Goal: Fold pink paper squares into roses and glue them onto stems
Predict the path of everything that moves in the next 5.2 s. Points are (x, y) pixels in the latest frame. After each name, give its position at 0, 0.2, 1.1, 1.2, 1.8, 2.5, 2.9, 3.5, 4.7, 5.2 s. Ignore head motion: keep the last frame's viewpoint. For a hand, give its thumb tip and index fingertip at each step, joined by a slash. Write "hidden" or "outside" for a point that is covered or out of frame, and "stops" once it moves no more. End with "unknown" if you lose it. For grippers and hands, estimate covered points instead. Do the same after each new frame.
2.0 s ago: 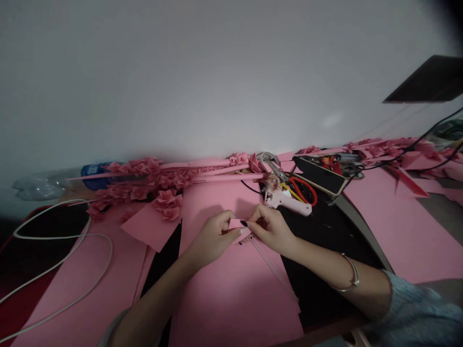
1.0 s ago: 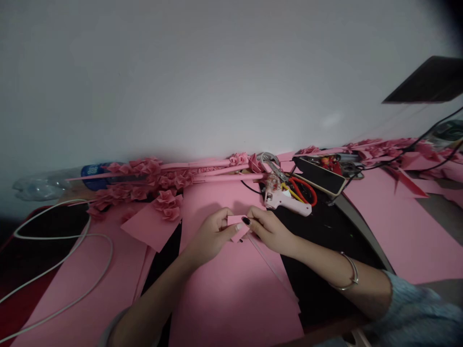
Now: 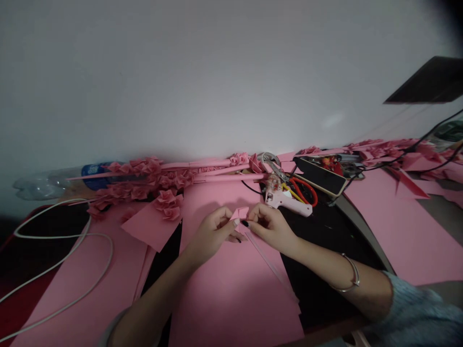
small folded pink paper: (241, 217) (241, 217) (241, 218) (241, 218) (238, 215) (238, 215) (239, 215) (239, 213) (236, 222) (236, 226)
left hand: (243, 218)/(234, 225) (244, 219)/(233, 226) (244, 220)/(236, 227) (245, 221)/(236, 227) (245, 218)/(229, 222) (245, 220)/(245, 223) (243, 220)/(246, 223) (240, 218)/(245, 220) (246, 227)/(247, 230) (242, 232)/(248, 237)
right hand: (247, 221)/(253, 225) (246, 219)/(256, 225) (241, 232)/(250, 237) (241, 231)/(250, 236) (250, 216)/(254, 222) (249, 219)/(255, 229) (249, 218)/(257, 228) (249, 217)/(255, 226) (249, 220)/(244, 218) (245, 228)/(241, 226)

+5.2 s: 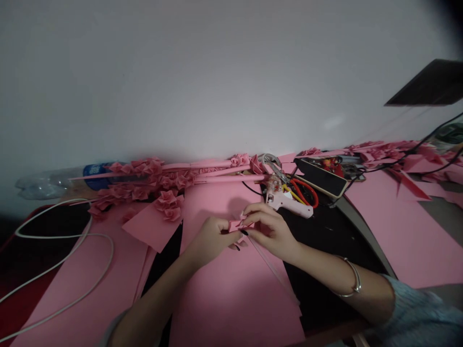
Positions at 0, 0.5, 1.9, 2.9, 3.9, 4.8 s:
small folded pink paper: (237, 227) (244, 238) (245, 235) (247, 244) (244, 229) (244, 225)
left hand: (242, 233)/(249, 238) (250, 242)/(252, 252) (253, 238)/(252, 248) (256, 247)/(257, 257) (252, 229)/(250, 236) (245, 223)/(247, 226)
right hand: (245, 229)/(242, 227) (243, 230)/(248, 237) (252, 224)/(248, 223) (243, 234)/(262, 244) (249, 219)/(258, 230) (250, 217)/(255, 224)

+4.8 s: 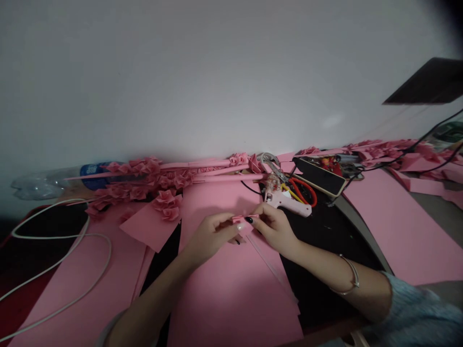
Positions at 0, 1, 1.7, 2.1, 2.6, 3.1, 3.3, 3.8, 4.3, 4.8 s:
small folded pink paper: (242, 225) (240, 212) (243, 205) (238, 212) (231, 216) (234, 223) stops
left hand: (244, 223)/(245, 225) (234, 216)/(234, 220) (233, 216)/(233, 225) (233, 212)/(232, 198) (233, 211)/(235, 213) (242, 219)/(239, 222) (243, 221)/(241, 225) (243, 219)/(237, 223) (242, 225)/(238, 221) (244, 226)/(240, 221)
right hand: (249, 216)/(254, 223) (249, 218)/(249, 231) (248, 213)/(248, 209) (245, 217)/(251, 222) (248, 220)/(236, 207) (245, 225)/(241, 228) (245, 224)/(247, 232) (244, 231)/(247, 238) (242, 233)/(245, 236) (244, 221)/(253, 231)

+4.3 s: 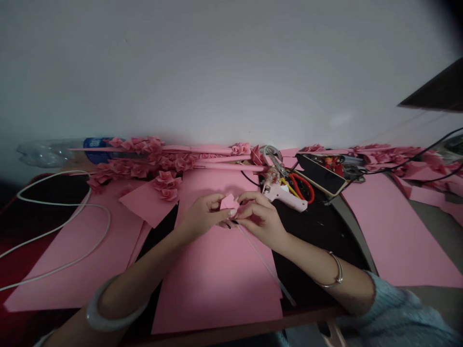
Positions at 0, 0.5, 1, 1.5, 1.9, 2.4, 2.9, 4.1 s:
small folded pink paper: (229, 205) (230, 208) (231, 208) (232, 207) (231, 213) (231, 217) (236, 213) (237, 205)
left hand: (238, 211)/(234, 207) (239, 212)/(236, 208) (240, 212)/(238, 208) (238, 210)/(238, 207) (240, 217)/(237, 218) (237, 218)/(236, 226) (237, 216)/(241, 217) (241, 213)/(230, 215)
right hand: (237, 218)/(239, 222) (240, 208)/(247, 219) (240, 213)/(249, 225) (241, 212)/(251, 224) (243, 208)/(250, 219) (241, 211)/(248, 222) (246, 200)/(255, 216) (246, 207)/(242, 201)

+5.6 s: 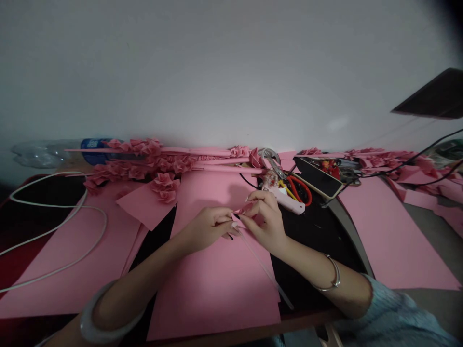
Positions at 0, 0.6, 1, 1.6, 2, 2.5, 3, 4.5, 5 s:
small folded pink paper: (239, 216) (235, 212) (234, 213) (238, 215) (239, 216) (239, 218) (239, 218) (236, 213) (229, 211)
left hand: (239, 223)/(240, 228) (240, 221)/(241, 223) (237, 212)/(239, 219) (238, 211)/(233, 220) (238, 214)/(232, 219) (236, 213)/(231, 222) (238, 219)/(232, 226) (233, 215)/(230, 215) (232, 215)/(235, 217)
right hand: (242, 212)/(246, 219) (239, 215)/(239, 220) (238, 216)/(237, 219) (246, 205)/(247, 193) (237, 210)/(238, 216) (234, 218)/(244, 220) (235, 217)/(242, 220) (237, 211)/(247, 219) (242, 207)/(245, 207)

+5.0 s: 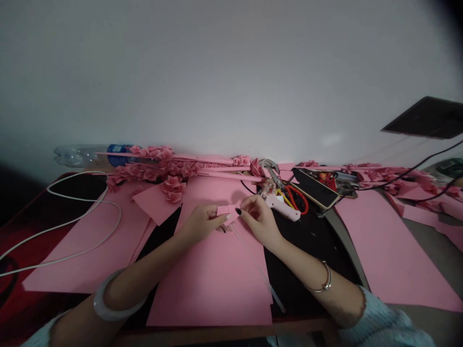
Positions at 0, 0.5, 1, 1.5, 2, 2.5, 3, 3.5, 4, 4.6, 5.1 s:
small folded pink paper: (228, 213) (229, 215) (232, 224) (233, 223) (230, 220) (230, 220) (232, 226) (232, 234) (232, 229) (228, 213) (231, 217)
left hand: (230, 217)/(233, 220) (232, 221)/(233, 227) (236, 228)/(239, 235) (238, 224)/(238, 233) (237, 220)/(236, 228) (238, 222)/(237, 230) (234, 230)/(231, 240) (230, 238)/(229, 249) (233, 233)/(229, 242) (231, 217)/(229, 225) (228, 209)/(230, 226)
right hand: (240, 210)/(243, 210) (238, 215)/(236, 213) (234, 217)/(235, 222) (245, 210)/(231, 217) (247, 215)/(227, 215) (246, 216)/(229, 217) (239, 216)/(239, 220) (231, 226)/(243, 236) (231, 220)/(246, 230) (237, 216)/(238, 213) (237, 219)/(233, 217)

